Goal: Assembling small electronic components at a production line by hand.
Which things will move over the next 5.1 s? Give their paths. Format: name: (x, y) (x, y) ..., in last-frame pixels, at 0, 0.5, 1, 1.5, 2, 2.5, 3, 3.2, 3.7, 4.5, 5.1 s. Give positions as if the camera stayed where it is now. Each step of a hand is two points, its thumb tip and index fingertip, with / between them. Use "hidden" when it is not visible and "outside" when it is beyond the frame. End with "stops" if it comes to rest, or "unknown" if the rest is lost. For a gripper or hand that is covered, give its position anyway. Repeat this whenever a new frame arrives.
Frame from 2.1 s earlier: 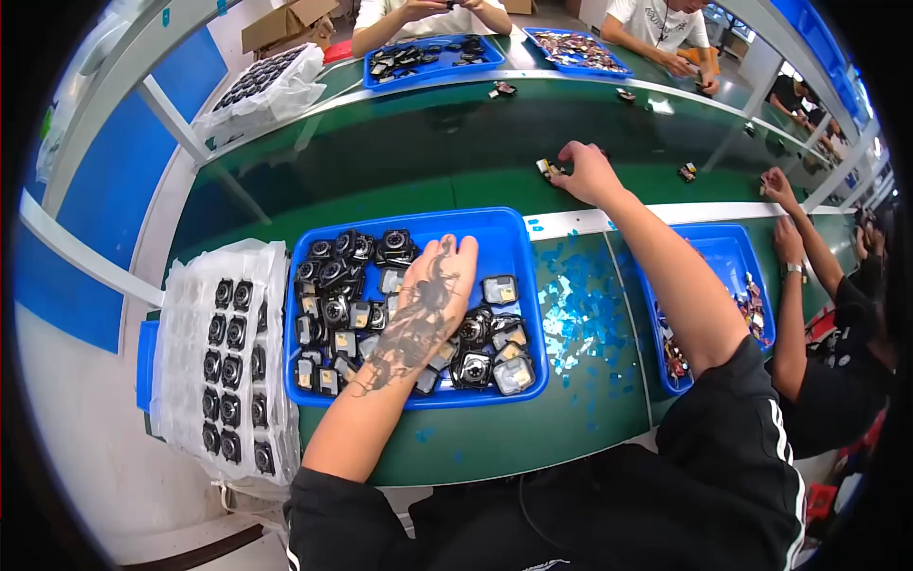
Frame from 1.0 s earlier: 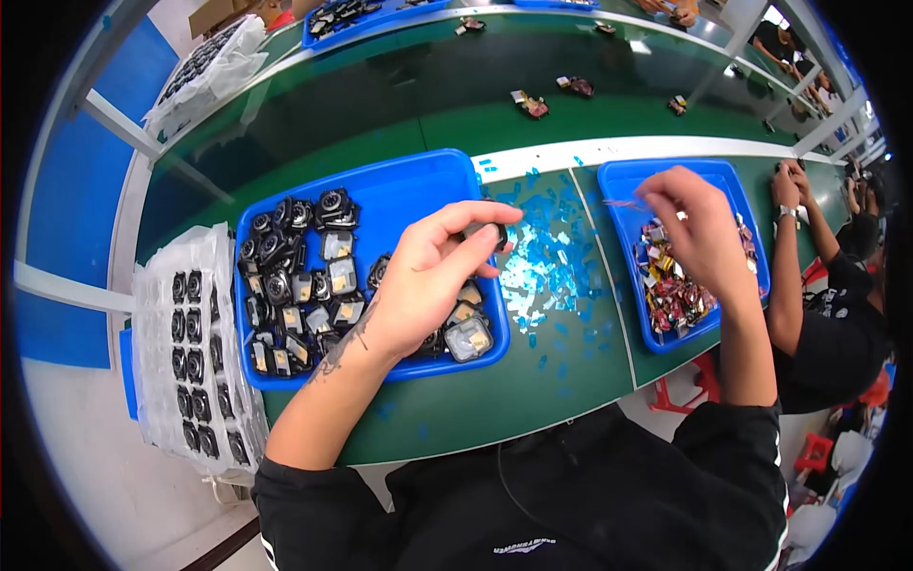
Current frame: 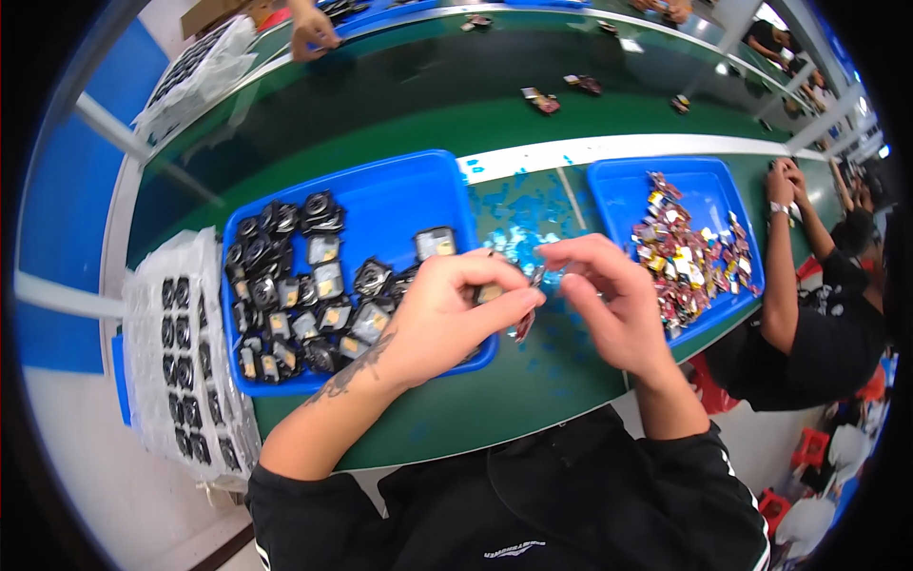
black watch case: (492, 283) (510, 239) (481, 218) (534, 253) (537, 252) (541, 264) (514, 235) (531, 246) (540, 269) (524, 296) (542, 263)
red circuit board with battery: (525, 317) (527, 313) (530, 309) (532, 304) (533, 290) (543, 320) (538, 275) (550, 287) (555, 298) (544, 309) (540, 284)
left hand: (531, 302)/(537, 305) (527, 255)/(525, 232) (494, 228)/(484, 211) (523, 277)/(529, 238) (523, 291)/(527, 238) (526, 301)/(534, 250) (504, 266)/(499, 217) (507, 293)/(546, 267) (523, 307)/(545, 276) (524, 325)/(528, 308) (529, 303)/(535, 251)
right hand: (562, 288)/(550, 253) (577, 325)/(588, 321) (532, 282)/(540, 267) (543, 266)/(547, 255) (544, 275)/(554, 259) (544, 284)/(563, 276) (564, 290)/(572, 263) (560, 287)/(563, 267) (571, 300)/(574, 283) (561, 316)/(562, 299) (550, 291)/(574, 281)

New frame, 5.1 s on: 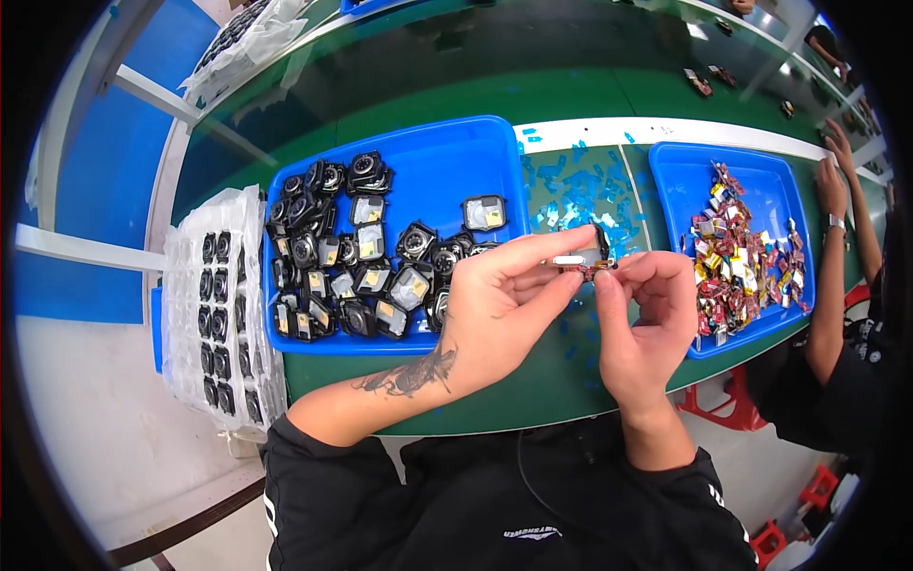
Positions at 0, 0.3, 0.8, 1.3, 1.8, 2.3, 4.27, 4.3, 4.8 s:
black watch case: (595, 247) (573, 259) (531, 98) (605, 90) stops
red circuit board with battery: (591, 268) (573, 267) (529, 107) (602, 89) stops
black watch case: hidden hidden hidden (455, 199) (579, 245) (549, 242) (565, 307) (567, 308) (522, 246)
red circuit board with battery: hidden hidden hidden hidden hidden (724, 204) (548, 268) (549, 269) (584, 243)
left hand: (577, 287)/(589, 233) (564, 280)/(577, 211) (432, 219)/(398, 203) (445, 223)/(438, 204) (565, 252)/(576, 214) (564, 255)/(562, 219) (554, 287)/(572, 286) (551, 287)/(570, 288) (573, 269)/(574, 260)
right hand: (601, 278)/(627, 270) (588, 277)/(619, 230) (557, 102)/(557, 72) (511, 129)/(518, 150) (596, 233)/(573, 236) (733, 211)/(737, 201) (598, 254)/(599, 277) (597, 253)/(598, 277) (613, 255)/(608, 236)

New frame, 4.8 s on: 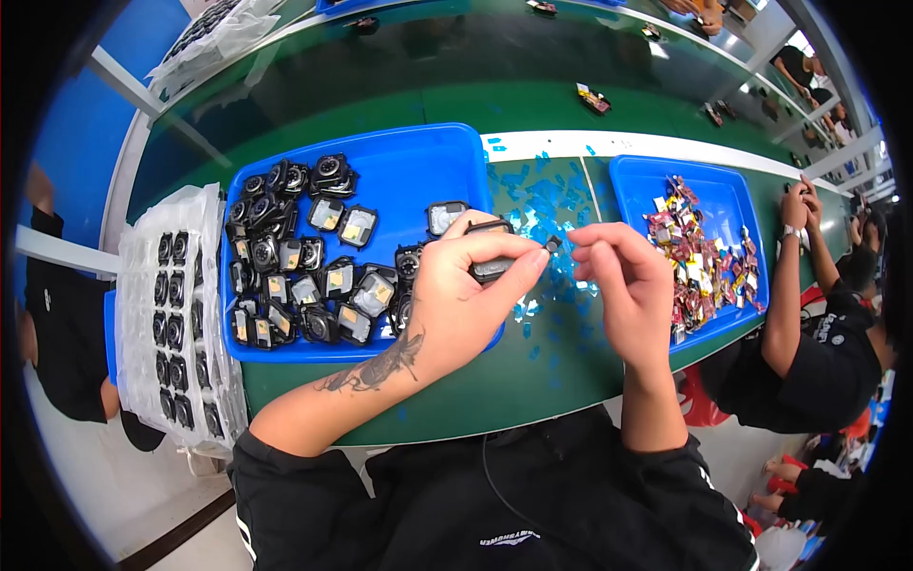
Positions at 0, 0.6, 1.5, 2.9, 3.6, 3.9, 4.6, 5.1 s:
black watch case: (489, 250) (528, 240) (546, 245) (570, 283) (562, 264) (560, 259) (546, 94) (588, 95)
red circuit board with battery: (551, 247) (541, 285) (531, 299) (586, 293) (576, 269) (576, 271) (541, 94) (585, 94)
black watch case: hidden hidden hidden hidden hidden (452, 220) (454, 218) (462, 183)
left hand: (540, 272)/(541, 264) (530, 263)/(531, 191) (539, 277)/(549, 220) (548, 307)/(561, 291) (545, 294)/(562, 247) (548, 291)/(545, 213) (442, 227)/(431, 201) (469, 200)/(475, 183)
right hand: (577, 258)/(573, 241) (557, 259)/(550, 233) (551, 260)/(574, 259) (600, 283)/(595, 284) (576, 279)/(600, 250) (575, 277)/(605, 239) (539, 106)/(553, 89) (646, 125)/(646, 124)

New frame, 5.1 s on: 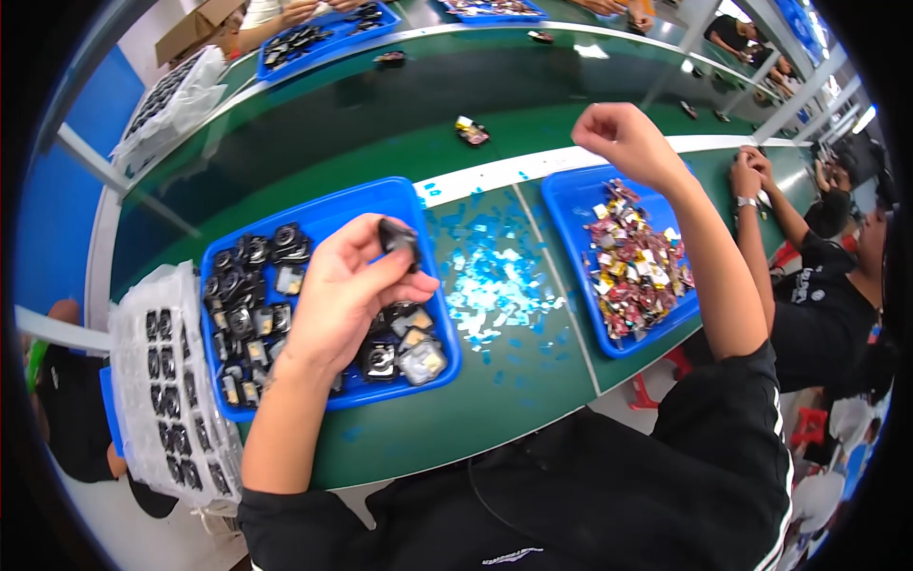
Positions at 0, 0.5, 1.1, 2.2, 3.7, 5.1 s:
black watch case: (398, 243) (445, 271) (460, 282) (449, 284) (478, 285) (480, 301)
red circuit board with battery: hidden (601, 225) (494, 319) (484, 316) (498, 314) (499, 318)
left hand: (412, 253)/(416, 236) (452, 273)/(457, 252) (504, 330)/(508, 306) (490, 317)/(490, 298) (483, 317)/(490, 267) (488, 338)/(500, 319)
right hand: (579, 143)/(581, 141) (618, 217)/(621, 214) (523, 314)/(512, 297) (515, 303)/(511, 271) (499, 297)/(503, 298) (528, 318)/(532, 302)

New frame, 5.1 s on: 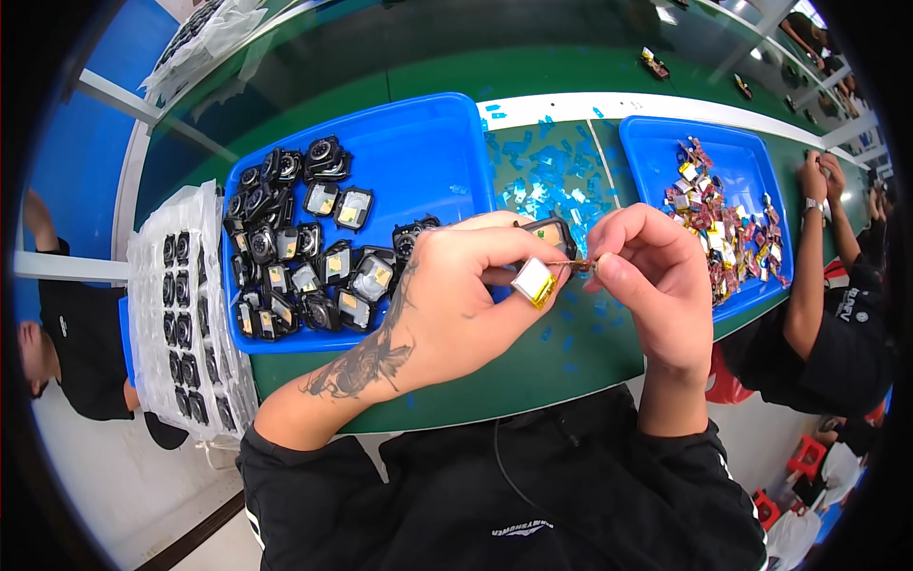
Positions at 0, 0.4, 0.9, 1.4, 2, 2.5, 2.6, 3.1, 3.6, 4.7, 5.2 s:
black watch case: (548, 240) (552, 242) (566, 239) (538, 71) (577, 48) stops
red circuit board with battery: (573, 264) (564, 254) (568, 264) (533, 76) (573, 48) stops
black watch case: (320, 198) (320, 198) (320, 198) (372, 185) (437, 171) (511, 261) (503, 277) (498, 233) (532, 222) (511, 217) (516, 231)
red circuit board with battery: hidden hidden hidden hidden hidden hidden hidden (753, 226) (594, 274) (554, 258) (555, 237)
red circuit board with battery: hidden hidden hidden hidden hidden hidden hidden hidden (531, 268) (549, 177) (549, 177)
left hand: (543, 286)/(559, 266) (552, 279)/(570, 219) (559, 271)/(570, 207) (374, 190)/(358, 177) (459, 172)/(452, 162) (510, 269)/(527, 239) (519, 273)/(531, 252) (519, 226)/(530, 193) (568, 294)/(583, 237) (547, 254)/(537, 250) (546, 256)/(540, 254)
right hand: (596, 270)/(602, 251) (577, 257)/(608, 210) (580, 255)/(610, 205) (553, 85)/(559, 52) (461, 188)/(461, 169) (547, 269)/(563, 234) (603, 230)/(614, 203) (753, 227)/(756, 213) (637, 256)/(646, 236) (599, 234)/(602, 214) (568, 269)/(574, 261)

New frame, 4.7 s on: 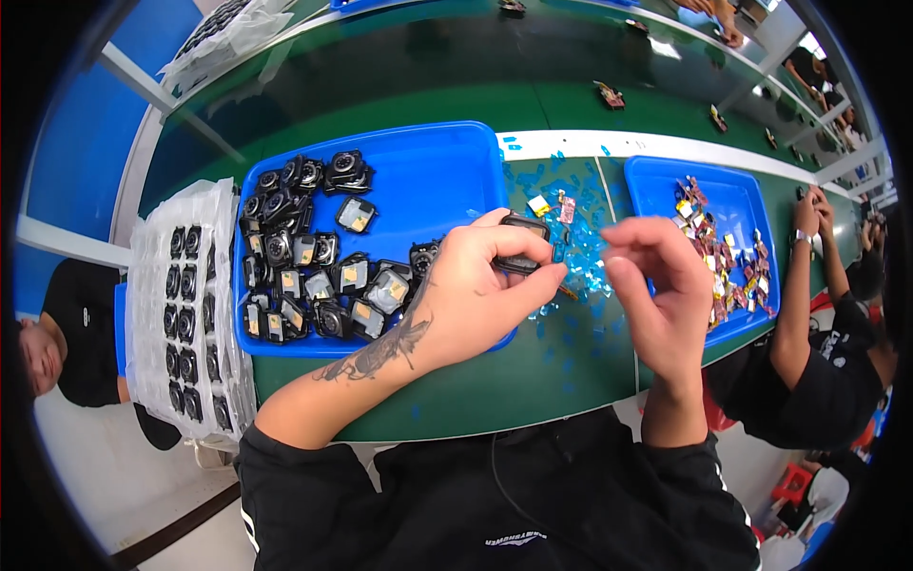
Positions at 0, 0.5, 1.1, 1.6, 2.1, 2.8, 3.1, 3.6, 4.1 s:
black watch case: (522, 243) (522, 257) (485, 209) (501, 221) (546, 267) (543, 228) (561, 238) (562, 241) (575, 258)
red circuit board with battery: (561, 283) (563, 264) (544, 253) (541, 261) (572, 312) (609, 276) (564, 282) (559, 293) (559, 307)
left hand: (555, 278)/(545, 274) (554, 280)/(548, 278) (531, 238)/(529, 235) (534, 248)/(529, 246) (568, 297)/(567, 298) (543, 263)/(560, 213) (539, 275)/(552, 196) (546, 282)/(558, 214) (549, 291)/(568, 230)
right hand: (602, 262)/(606, 244) (573, 293)/(581, 285) (573, 251)/(573, 239) (604, 228)/(604, 217) (621, 278)/(612, 249) (620, 283)/(629, 266) (573, 263)/(580, 248) (564, 258)/(569, 249) (570, 265)/(595, 260)

